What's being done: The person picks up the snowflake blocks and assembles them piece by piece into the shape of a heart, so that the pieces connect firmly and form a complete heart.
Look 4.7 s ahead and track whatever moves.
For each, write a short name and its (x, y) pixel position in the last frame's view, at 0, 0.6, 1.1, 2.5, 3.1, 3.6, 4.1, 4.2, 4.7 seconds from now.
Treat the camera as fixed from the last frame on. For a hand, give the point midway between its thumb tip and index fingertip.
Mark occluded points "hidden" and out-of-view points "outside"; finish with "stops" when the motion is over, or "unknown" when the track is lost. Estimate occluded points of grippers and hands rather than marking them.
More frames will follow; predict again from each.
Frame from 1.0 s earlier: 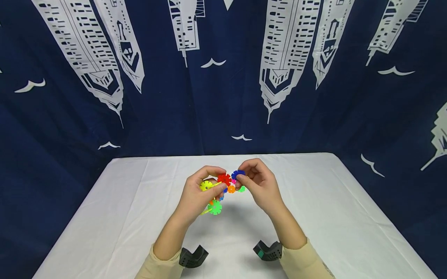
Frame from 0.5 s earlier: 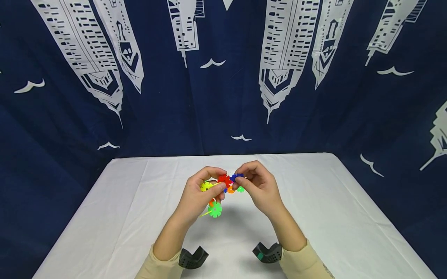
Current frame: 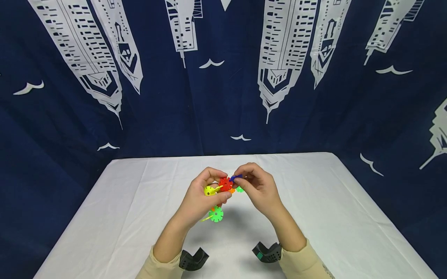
multicolored snowflake block chain: (212, 191) (212, 191) (212, 191) (210, 189) (209, 189) (206, 185) (207, 185) stops
dark blue snowflake block: (236, 178) (234, 179) (233, 181) (230, 180) (225, 183) (219, 177) (220, 178) stops
left hand: (234, 185) (233, 185) (234, 187) (232, 183) (232, 185) (225, 178) (226, 178) (226, 179) (230, 181)
right hand: (240, 179) (238, 179) (238, 182) (238, 183) (233, 188) (235, 177) (246, 186) (246, 187) (246, 190)

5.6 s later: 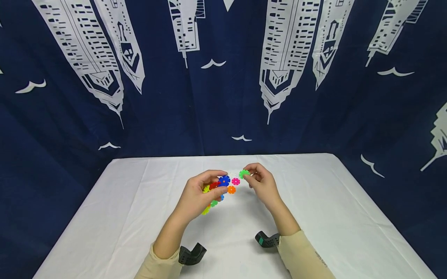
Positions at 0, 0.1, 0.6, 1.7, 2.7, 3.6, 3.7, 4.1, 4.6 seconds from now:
green snowflake block: (244, 174) (247, 171) (242, 170) (236, 177) (229, 180) (228, 177) (228, 177) (226, 179) (224, 180)
right hand: (249, 172) (252, 169) (247, 169) (243, 175) (240, 177) stops

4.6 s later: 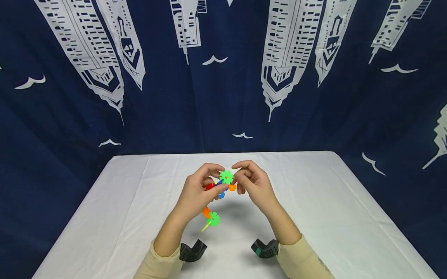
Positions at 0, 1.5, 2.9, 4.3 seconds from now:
right hand: (239, 173) (232, 184) (241, 171) (242, 172)

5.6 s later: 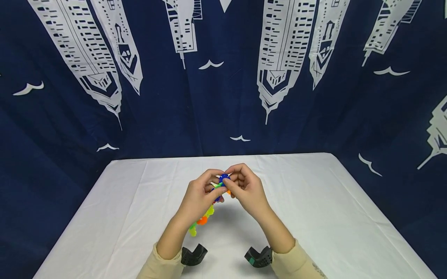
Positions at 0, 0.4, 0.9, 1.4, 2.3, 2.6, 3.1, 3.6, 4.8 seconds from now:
multicolored snowflake block chain: (214, 202) (213, 202) (210, 186) (208, 189) (206, 191) stops
dark blue snowflake block: (217, 197) (216, 198) (212, 193) (209, 188) (207, 189) stops
orange snowflake block: (229, 191) (229, 191) (229, 191) (229, 191) (233, 192) (238, 181) (245, 165) (234, 173) (227, 175)
right hand: (230, 177) (233, 174) (240, 176) (236, 188) (237, 192) (242, 183) (249, 164) (241, 171) (235, 175)

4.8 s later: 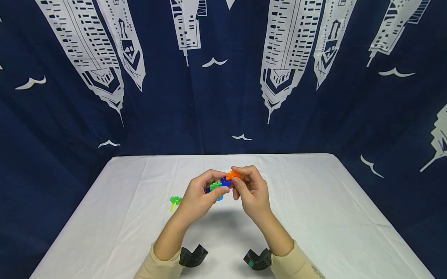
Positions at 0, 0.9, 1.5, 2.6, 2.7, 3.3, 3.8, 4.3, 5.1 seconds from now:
green snowflake block: (215, 185) (219, 188) (216, 188) (205, 185) (205, 186) (208, 186) stops
dark blue snowflake block: (226, 181) (226, 181) (221, 184) (210, 181) (211, 181) (213, 183) (215, 184) stops
orange snowflake block: (233, 175) (231, 178) (230, 179) (219, 172) (219, 173) (223, 176) (224, 178) stops
light blue snowflake block: (220, 198) (220, 198) (220, 198) (220, 198) (220, 198) (221, 200) (222, 197) (227, 190) (238, 173)
left hand: (233, 183) (232, 182) (233, 182) (230, 173) (229, 174) (230, 177) (232, 180) stops
right hand: (237, 174) (240, 176) (235, 178) (226, 193) (225, 194) (224, 199) (226, 197) (232, 183) (244, 172)

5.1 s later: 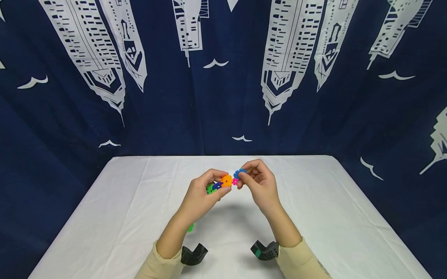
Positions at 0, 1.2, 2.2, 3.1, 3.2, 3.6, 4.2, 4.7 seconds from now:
multicolored snowflake block chain: (210, 190) (209, 190) (230, 163) (217, 157) (219, 160) (235, 181) (247, 189) (246, 191)
green snowflake block: (211, 188) (210, 189) (248, 159) (231, 165) (231, 169) (239, 193) (248, 206) (245, 207)
dark blue snowflake block: (217, 185) (216, 187) (257, 159) (236, 170) (235, 174) (240, 198) (249, 212) (243, 213)
orange snowflake block: (227, 181) (226, 183) (267, 159) (240, 176) (238, 179) (239, 203) (248, 216) (241, 218)
light blue snowflake block: (240, 174) (231, 178) (279, 159) (245, 181) (242, 185) (240, 208) (248, 222) (240, 224)
left hand: (235, 182) (234, 185) (222, 182) (201, 163) (203, 165) (218, 175) (234, 183) (232, 180)
right hand: (245, 173) (236, 179) (277, 158) (242, 175) (241, 177) (244, 168) (233, 183) (236, 181)

